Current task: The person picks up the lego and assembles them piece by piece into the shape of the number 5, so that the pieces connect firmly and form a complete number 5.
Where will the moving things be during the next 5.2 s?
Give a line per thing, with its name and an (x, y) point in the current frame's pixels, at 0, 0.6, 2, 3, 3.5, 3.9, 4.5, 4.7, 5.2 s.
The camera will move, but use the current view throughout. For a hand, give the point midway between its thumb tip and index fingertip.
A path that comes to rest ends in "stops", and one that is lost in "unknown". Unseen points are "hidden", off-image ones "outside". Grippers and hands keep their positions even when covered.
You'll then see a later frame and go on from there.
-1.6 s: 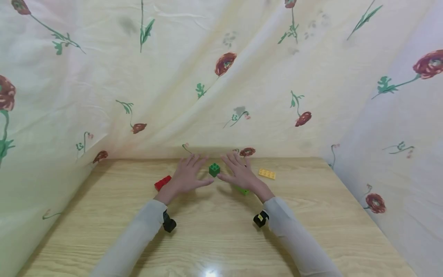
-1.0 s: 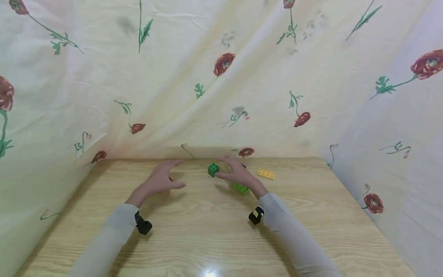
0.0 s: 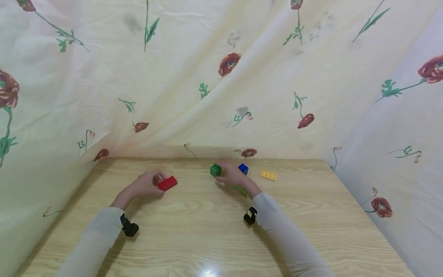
red rectangular lego brick: (167, 184) (184, 185) (212, 186) stops
dark green square lego brick: (216, 171) (218, 175) (223, 169) (217, 178) stops
left hand: (172, 187) (188, 188) (217, 188) stops

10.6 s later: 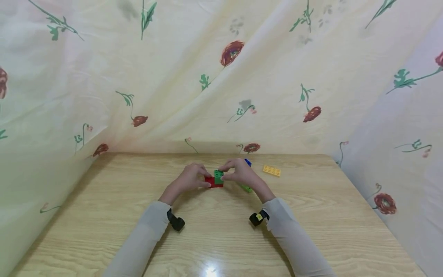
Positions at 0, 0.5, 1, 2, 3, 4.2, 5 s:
lime green flat lego plate: (246, 188) (246, 188) (246, 188) (246, 188) (244, 183) (243, 182) (233, 168)
right hand: (226, 174) (226, 174) (228, 173) (245, 170) (253, 185) (254, 184) (244, 171)

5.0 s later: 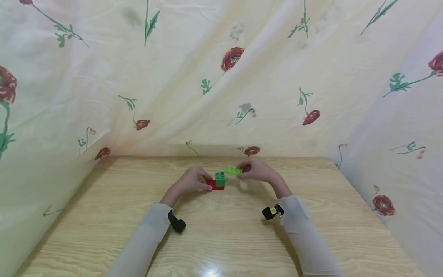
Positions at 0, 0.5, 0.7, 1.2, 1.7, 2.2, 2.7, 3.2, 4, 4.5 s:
lime green flat lego plate: (234, 170) (219, 166) (216, 168) (214, 168) (214, 171) (215, 173) stops
right hand: (244, 173) (231, 170) (228, 170) (226, 170) (226, 171) (226, 173) stops

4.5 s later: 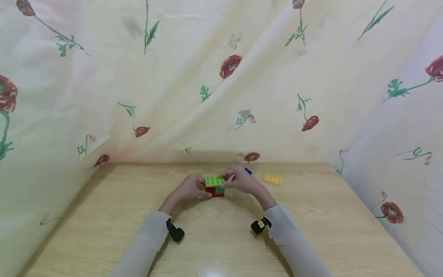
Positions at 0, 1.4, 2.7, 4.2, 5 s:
right hand: (226, 181) (225, 183) (226, 181) (226, 182) (238, 170)

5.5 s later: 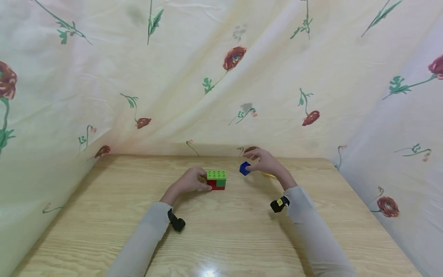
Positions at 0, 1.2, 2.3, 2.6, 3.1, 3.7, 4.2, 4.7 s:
blue square lego brick: (245, 168) (246, 170) (241, 170) (238, 167) (224, 161) (215, 164) stops
right hand: (252, 162) (254, 169) (249, 169) (245, 166) (233, 160) (222, 163) stops

